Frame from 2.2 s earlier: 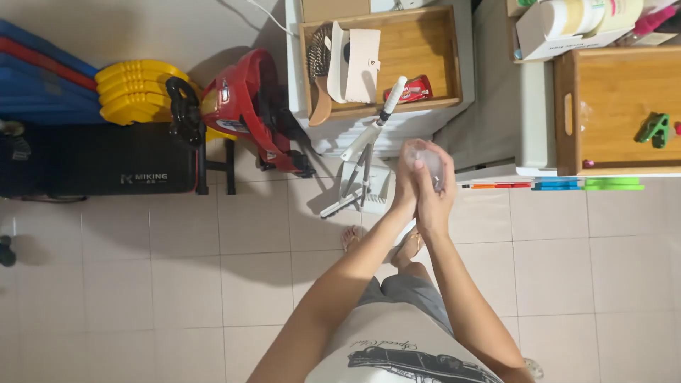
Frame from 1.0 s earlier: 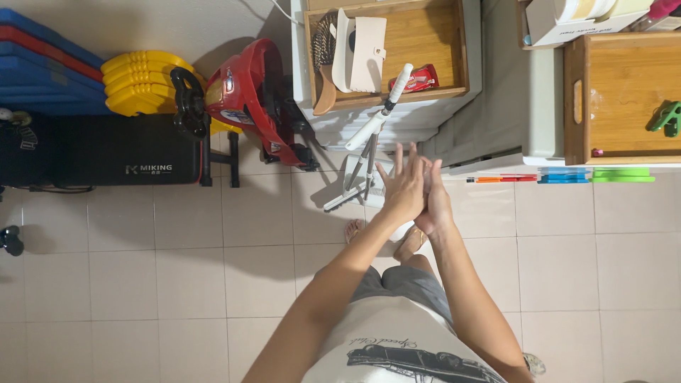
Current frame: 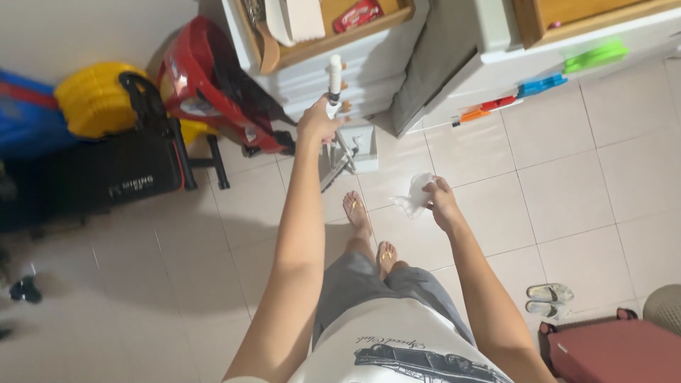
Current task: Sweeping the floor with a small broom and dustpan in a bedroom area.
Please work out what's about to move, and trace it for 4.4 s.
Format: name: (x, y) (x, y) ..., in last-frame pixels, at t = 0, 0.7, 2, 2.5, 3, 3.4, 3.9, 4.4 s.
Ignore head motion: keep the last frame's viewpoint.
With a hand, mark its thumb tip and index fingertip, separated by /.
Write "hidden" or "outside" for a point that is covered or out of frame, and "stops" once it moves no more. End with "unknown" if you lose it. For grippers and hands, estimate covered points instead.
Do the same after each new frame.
crumpled clear plastic wrapper: (418, 195) (450, 210) (359, 231) (295, 224) (287, 211) (274, 209) (283, 207) (370, 202)
small long-handled broom: (343, 149) (360, 304) (396, 257) (400, 192) (377, 194) (379, 180) (385, 195) (421, 232)
white long-handled dustpan: (356, 149) (448, 265) (350, 239) (301, 232) (291, 220) (278, 218) (287, 215) (370, 208)
left hand: (343, 120)/(333, 101) (307, 357)/(309, 337) (319, 284)/(318, 273) (275, 279)/(269, 272) (260, 276)/(256, 268) (247, 269)/(244, 265) (251, 258)/(248, 256) (293, 247)/(290, 242)
right hand: (426, 186)/(424, 177) (461, 215)/(463, 207) (471, 318)/(440, 287) (416, 223)/(418, 222) (406, 238)/(407, 232) (403, 224)/(404, 215) (418, 249)/(425, 229) (426, 304)/(433, 288)

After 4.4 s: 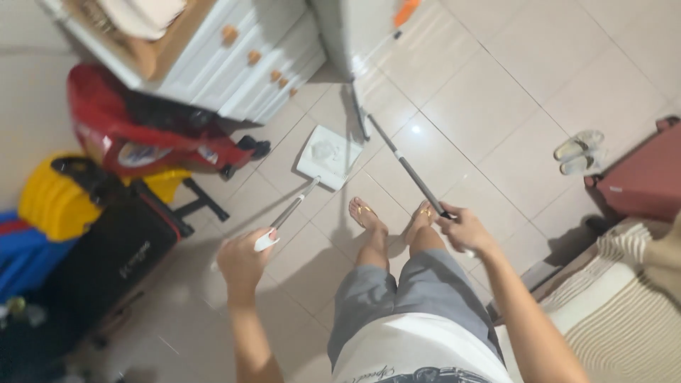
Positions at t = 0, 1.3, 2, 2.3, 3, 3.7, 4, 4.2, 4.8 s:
crumpled clear plastic wrapper: (323, 151) (356, 151) hidden hidden hidden hidden hidden hidden hidden
small long-handled broom: (397, 154) (443, 115) (299, 173) (267, 176) (280, 77) (283, 84) (277, 97) (255, 106) (227, 131)
white long-handled dustpan: (328, 157) (361, 158) (295, 151) (288, 134) (279, 38) (271, 54) (261, 66) (244, 75) (211, 110)
pale pink purse: (144, 13) (144, 13) (144, 13) (144, 13) (144, 13) (144, 13) (144, 13) (144, 13) outside
left hand: (274, 233)/(268, 231) (311, 215)/(305, 215) (303, 188)/(281, 169) (289, 175)/(277, 154) (266, 69)/(256, 77) (267, 68)/(255, 75) (268, 85)/(252, 89) (255, 105)/(240, 104) (249, 131)/(234, 127)
right hand: (437, 217)/(437, 200) (462, 167)/(460, 154) (308, 171)/(298, 182) (268, 171)/(255, 172) outside outside outside outside (103, 2)/outside

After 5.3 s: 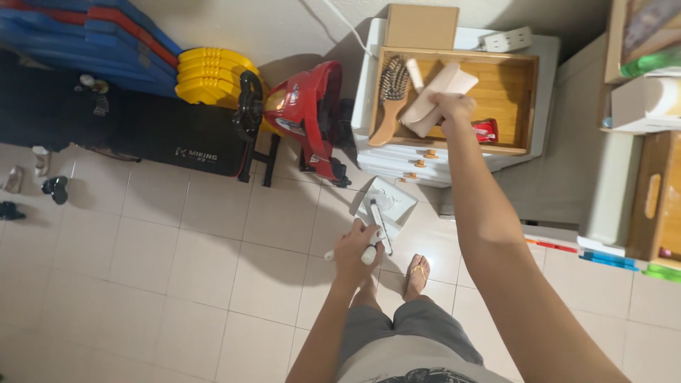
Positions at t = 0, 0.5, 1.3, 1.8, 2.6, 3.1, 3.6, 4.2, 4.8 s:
small long-handled broom: (378, 233) (390, 234) (384, 237) (384, 230) (403, 236) (404, 236) (398, 231) (385, 234) (363, 260)
white long-handled dustpan: (386, 206) (404, 214) (398, 216) (381, 209) (421, 223) (416, 215) (403, 213) (406, 223) (391, 223)
pale pink purse: (438, 98) (647, 152) outside outside outside stops
wooden hairbrush with hair tie: (390, 99) (390, 99) (390, 99) (396, 93) outside outside outside outside hidden
red snack packet: (484, 131) (484, 131) (484, 131) (484, 131) (484, 131) (484, 131) (466, 133) hidden hidden
left hand: (382, 246)/(381, 230) (389, 241)/(386, 229) (387, 233)/(383, 220) (393, 236)/(387, 222) (399, 226)/(394, 217) (405, 228)/(399, 217) (405, 230)/(400, 215) (381, 223)/(375, 212) (352, 268)/(348, 260)
right hand: (431, 96)/(451, 95) (636, 162)/(658, 136) outside (384, 88)/(423, 67) outside outside (475, 141)/(472, 117) outside (525, 128)/(547, 113)

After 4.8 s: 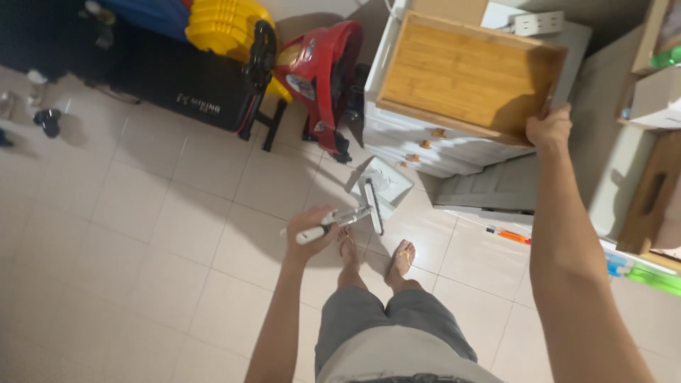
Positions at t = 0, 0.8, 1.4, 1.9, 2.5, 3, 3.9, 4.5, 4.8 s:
small long-handled broom: (349, 219) (317, 232) (318, 235) (322, 234) (331, 227) (360, 200) (345, 199) (334, 205) (331, 208)
white long-handled dustpan: (382, 186) (341, 220) (343, 223) (346, 220) (353, 216) (383, 179) (371, 167) (361, 168) (356, 164)
bamboo tray: (471, 80) (374, 185) (397, 187) (399, 174) (433, 146) (457, 92) (454, 80) stops
small white drawer cabinet: (436, 140) (436, 140) (436, 140) (436, 140) (436, 140) (436, 140) (436, 140) (442, 126) (435, 130)
white power strip: (538, 23) (538, 23) (538, 23) (538, 23) (538, 23) (538, 23) (538, 23) (538, 23) (515, 28)
left hand: (337, 226)/(334, 216) (311, 217)/(307, 201) (315, 223)/(312, 209) (315, 228)/(314, 214) (325, 221)/(322, 209) (351, 196)/(351, 181) (336, 206)/(334, 199) (322, 221)/(320, 210) (322, 225)/(316, 213)
right hand: (532, 119)/(557, 106) (435, 228)/(423, 220) (456, 227)/(444, 225) (457, 215)/(449, 212) (487, 186)/(496, 173) (518, 124)/(521, 124) (510, 96)/(549, 98) (545, 14)/(554, 17) (537, 17)/(547, 23)

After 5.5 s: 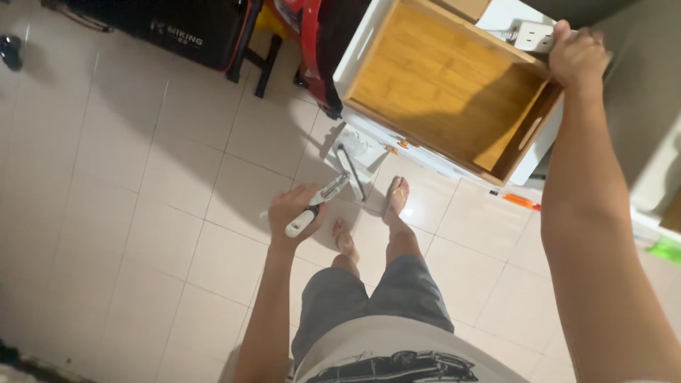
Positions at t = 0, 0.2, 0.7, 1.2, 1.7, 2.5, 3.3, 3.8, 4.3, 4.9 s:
crumpled clear plastic wrapper: hidden hidden hidden (291, 357) outside (254, 370) (367, 327) (378, 256) (353, 177) (351, 152)
small long-handled broom: (332, 193) (318, 216) (286, 323) outside outside outside (357, 339) (422, 268) (411, 146) (396, 174)
white long-handled dustpan: (358, 154) (346, 182) (305, 292) (289, 366) outside (260, 376) (370, 335) (375, 269) (351, 200) (351, 176)
bamboo tray: (452, 87) (442, 111) (405, 167) (345, 215) (277, 219) (189, 206) (152, 167) stops
small white drawer cabinet: (436, 154) (417, 178) (406, 249) (375, 291) (309, 278) (240, 231) (245, 195) stops
flat cardboard box: (465, 7) hidden hidden hidden hidden hidden (240, 141) stops
white power strip: (536, 37) (521, 67) (480, 158) (414, 252) (341, 264) (248, 224) (220, 232) stops
left hand: (323, 203)/(320, 193) (307, 223)/(304, 217) (271, 322)/(267, 323) outside outside outside outside (333, 325)/(325, 313) (321, 286)/(314, 271) (330, 253)/(322, 240)
right hand: (565, 25)/(582, 35) (552, 57)/(568, 64) (504, 147)/(527, 156) (427, 242)/(451, 227) (349, 259)/(372, 239) (248, 229)/(286, 210) (352, 329)/(348, 327) (426, 306)/(422, 310) (417, 188)/(415, 192) (414, 232)/(419, 217)

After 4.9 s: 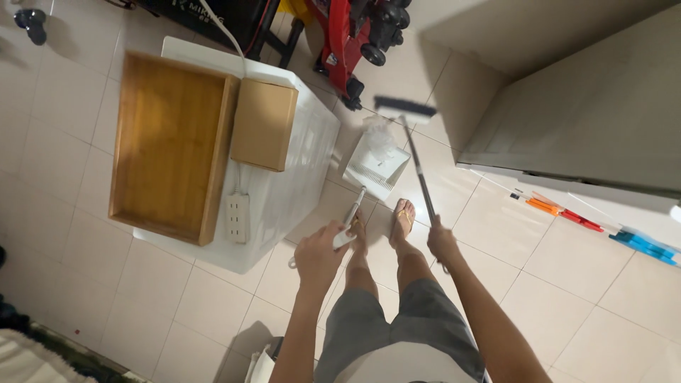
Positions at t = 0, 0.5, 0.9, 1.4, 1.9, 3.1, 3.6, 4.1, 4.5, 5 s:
crumpled clear plastic wrapper: (379, 138) (363, 158) hidden hidden hidden hidden hidden hidden hidden hidden
small long-handled broom: (418, 168) (422, 134) (407, 181) (446, 165) (474, 154) (448, 147) (487, 109) (461, 141) (435, 161) (405, 211)
white long-handled dustpan: (377, 164) (363, 169) (361, 174) (365, 171) (366, 179) (363, 186) (365, 186) (359, 178) (355, 185) (355, 203)
left hand: (349, 244)/(342, 230) (344, 244)/(336, 230) (343, 213)/(337, 198) (351, 217)/(345, 199) (351, 225)/(345, 207) (355, 220)/(346, 206) (356, 215)/(345, 205) (350, 214)/(340, 199) stops
right hand: (434, 230)/(439, 215) (448, 198)/(446, 183) (462, 257)/(458, 230) (449, 220)/(454, 207) (475, 210)/(474, 213) (472, 212)/(483, 196) (495, 167)/(500, 167) (462, 197)/(462, 197) (469, 220)/(472, 209) (460, 271)/(457, 255)

